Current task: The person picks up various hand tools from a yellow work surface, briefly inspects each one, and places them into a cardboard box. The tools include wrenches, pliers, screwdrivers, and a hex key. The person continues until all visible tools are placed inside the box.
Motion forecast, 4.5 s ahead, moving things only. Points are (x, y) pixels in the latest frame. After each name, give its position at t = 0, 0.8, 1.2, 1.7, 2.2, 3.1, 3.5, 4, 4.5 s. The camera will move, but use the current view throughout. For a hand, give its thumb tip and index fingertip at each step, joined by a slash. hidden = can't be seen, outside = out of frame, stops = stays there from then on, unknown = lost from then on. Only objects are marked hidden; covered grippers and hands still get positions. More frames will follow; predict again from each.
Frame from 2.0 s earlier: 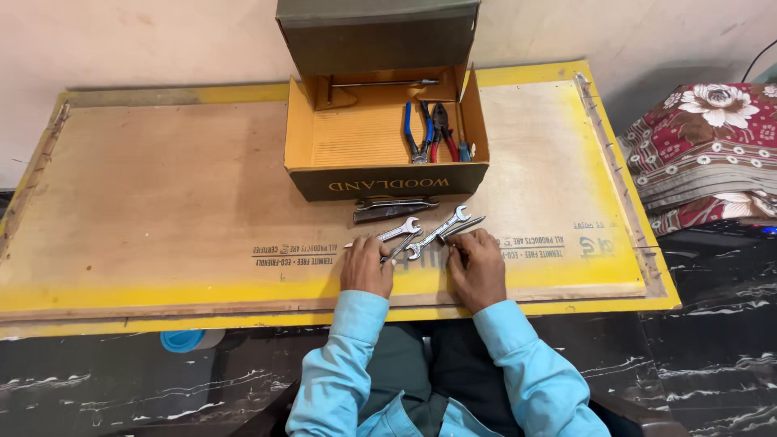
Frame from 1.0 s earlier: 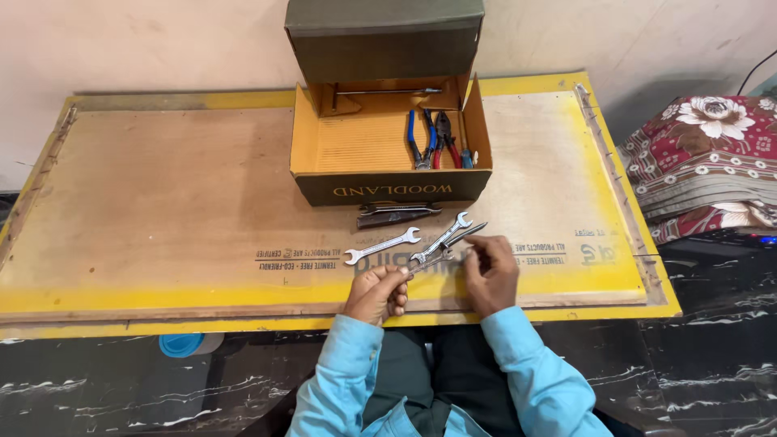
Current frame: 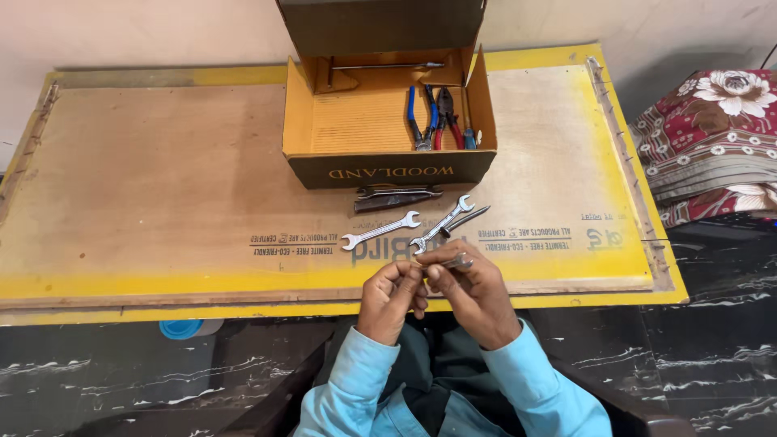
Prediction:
small open-end wrench: (439, 263) (431, 268) (422, 267) (424, 271) (433, 254) (434, 165) (401, 96) (382, 133) (392, 138)
left hand: (416, 271)/(423, 278) (411, 265)/(420, 261) (408, 262)/(402, 246) (418, 261)/(412, 245) (427, 266)/(428, 254) (426, 241)/(431, 231) (384, 189)/(388, 177) (357, 160)/(360, 148) (354, 158)/(359, 144)
right hand: (434, 271)/(424, 263) (429, 275)/(419, 265) (432, 280)/(424, 264) (425, 284)/(423, 266) (432, 261)/(435, 249) (436, 153)/(442, 120) (399, 79)/(399, 61) (374, 107)/(372, 103) (388, 118)/(386, 109)

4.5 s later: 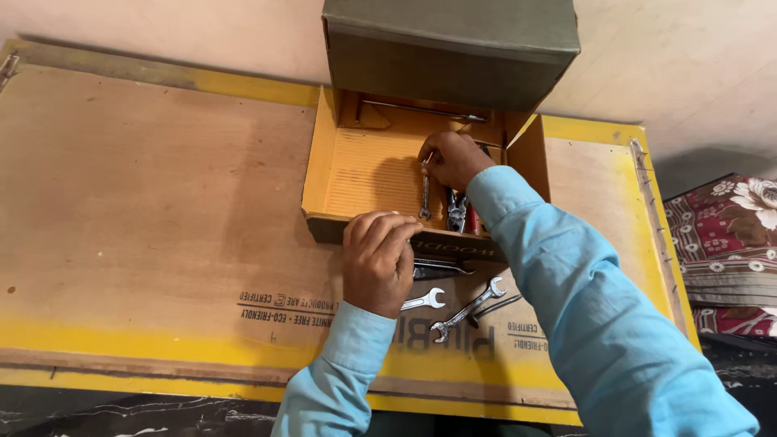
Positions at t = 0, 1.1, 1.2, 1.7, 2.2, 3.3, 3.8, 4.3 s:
medium open-end wrench: (467, 310) (467, 310) (467, 310) (471, 303) (457, 306) (407, 344) (438, 345) (437, 328)
left hand: (404, 237)/(416, 224) (410, 300)/(423, 289) (419, 316)/(429, 304) (452, 339)/(449, 317) (444, 335)/(429, 331) (399, 375)/(392, 364) (424, 348)/(428, 341) (396, 319)/(410, 320)
right hand: (426, 169)/(425, 158) (555, 273)/(556, 259) (557, 294)/(558, 279) (525, 317)/(528, 294) (527, 319)/(528, 303) (550, 322)/(550, 309) (480, 344)/(475, 318) (477, 347)/(469, 335)

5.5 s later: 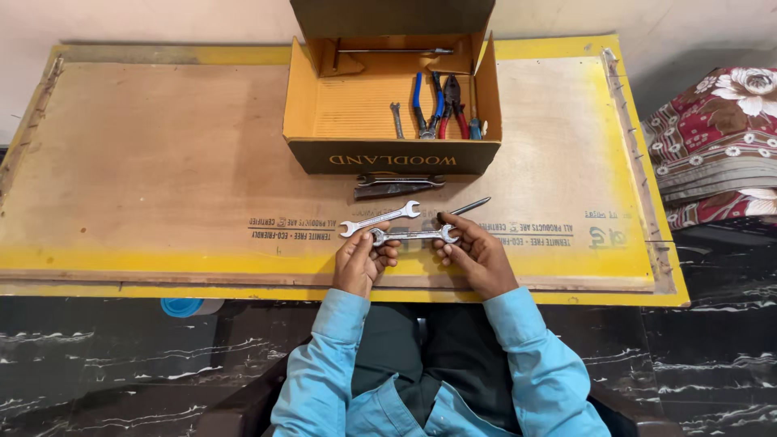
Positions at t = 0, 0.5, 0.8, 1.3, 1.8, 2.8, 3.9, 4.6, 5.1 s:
medium open-end wrench: (414, 235) (406, 242) (403, 245) (401, 247) (401, 242) (363, 232) (307, 51) (340, 108) (336, 117)
left hand: (365, 234)/(385, 226) (362, 232)/(383, 230) (358, 232)/(376, 233) (366, 233)/(378, 230) (386, 242)/(384, 230) (410, 246)/(409, 227) (359, 165)/(355, 146) (349, 162)/(346, 134) (345, 167)/(343, 138)
right hand: (447, 247)/(443, 216) (449, 241)/(438, 230) (440, 244)/(437, 251) (436, 246)/(437, 262) (442, 241)/(438, 255) (413, 256)/(402, 236) (374, 72)/(377, 69) (383, 133)/(391, 132) (405, 138)/(414, 135)

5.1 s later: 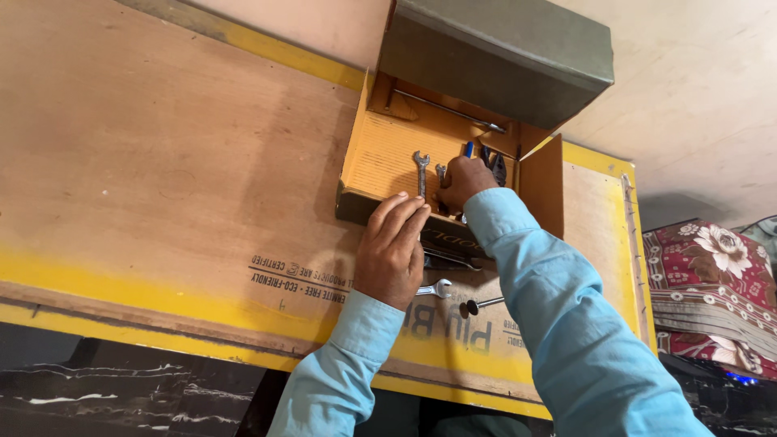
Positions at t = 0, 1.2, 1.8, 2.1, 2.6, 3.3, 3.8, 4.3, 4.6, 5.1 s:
shiny silver open-end wrench: (427, 290) (427, 290) (427, 290) (427, 290) (427, 290) (428, 287) (422, 289) (424, 293) (430, 290) (456, 313)
left hand: (413, 234)/(425, 204) (412, 233)/(424, 203) (414, 238)/(426, 203) (416, 266)/(423, 243) (408, 295)/(413, 274) (404, 300)/(421, 285) (405, 298)/(419, 288) (408, 300)/(421, 289) (411, 301)/(417, 284) (435, 318)/(439, 299)
right hand: (441, 195)/(450, 194) (422, 189)/(430, 176) (442, 174)/(453, 164) (550, 258)/(555, 251) (496, 308)/(498, 297) (454, 292)/(454, 274) (441, 299)/(456, 272) (447, 297)/(451, 277) (455, 289)/(458, 278) (483, 308)/(479, 293)

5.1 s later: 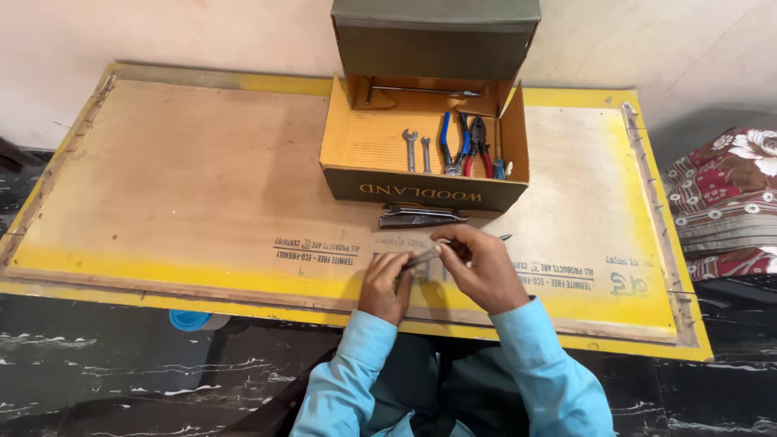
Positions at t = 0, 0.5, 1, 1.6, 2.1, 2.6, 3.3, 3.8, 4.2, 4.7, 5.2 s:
shiny silver open-end wrench: (420, 259) (442, 276) (433, 300) (428, 287) (414, 287) (413, 293) (418, 313) (414, 314) (415, 314) (429, 239) (410, 126)
left hand: (412, 269)/(412, 252) (432, 294)/(446, 290) (422, 303)/(439, 314) (390, 279)/(388, 275) (388, 268)/(399, 251) (396, 270)/(402, 258) (398, 270)/(408, 258) (397, 273)/(408, 257) (401, 274)/(407, 258) (406, 219)/(406, 198) (381, 183)/(370, 150)
right hand: (436, 247)/(435, 237) (460, 262)/(451, 260) (441, 289)/(431, 288) (443, 297)/(446, 289) (437, 304)/(423, 303) (424, 306)/(415, 324) (418, 311)/(404, 319) (413, 309)/(402, 307) (412, 309)/(404, 304) (429, 239)/(426, 220) (410, 126)/(412, 110)

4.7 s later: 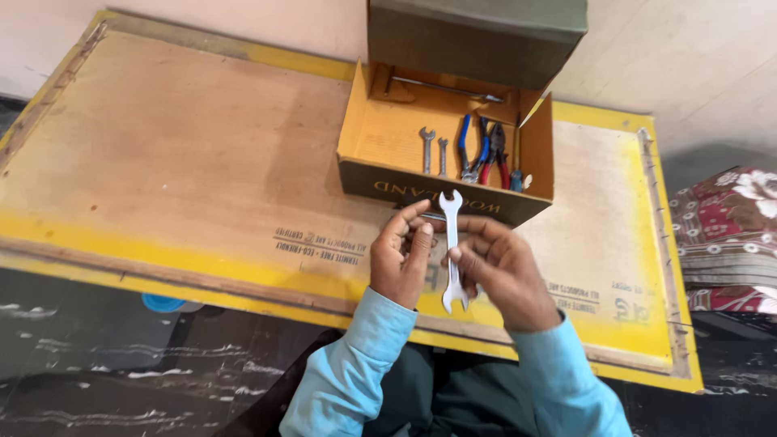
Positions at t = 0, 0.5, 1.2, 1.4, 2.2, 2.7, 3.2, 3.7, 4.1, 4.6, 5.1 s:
shiny silver open-end wrench: (453, 250) (444, 128) (408, 148) (408, 150) (405, 153) (412, 147) (417, 152) stops
left hand: (429, 226)/(429, 203) (406, 184)/(400, 147) (395, 190)/(399, 160) (396, 191)/(400, 159) (393, 187)/(398, 158) (392, 192)/(398, 160) (407, 211)/(406, 173) (408, 248)/(391, 215) stops
right hand: (454, 251)/(449, 229) (445, 128)/(445, 110) (403, 147)/(408, 134) (407, 160)/(411, 141) (405, 165)/(414, 143) (410, 150)/(420, 130) (476, 204)/(475, 192) (491, 266)/(490, 250) (487, 248)/(487, 236) (470, 239)/(471, 218) (472, 233)/(474, 225)

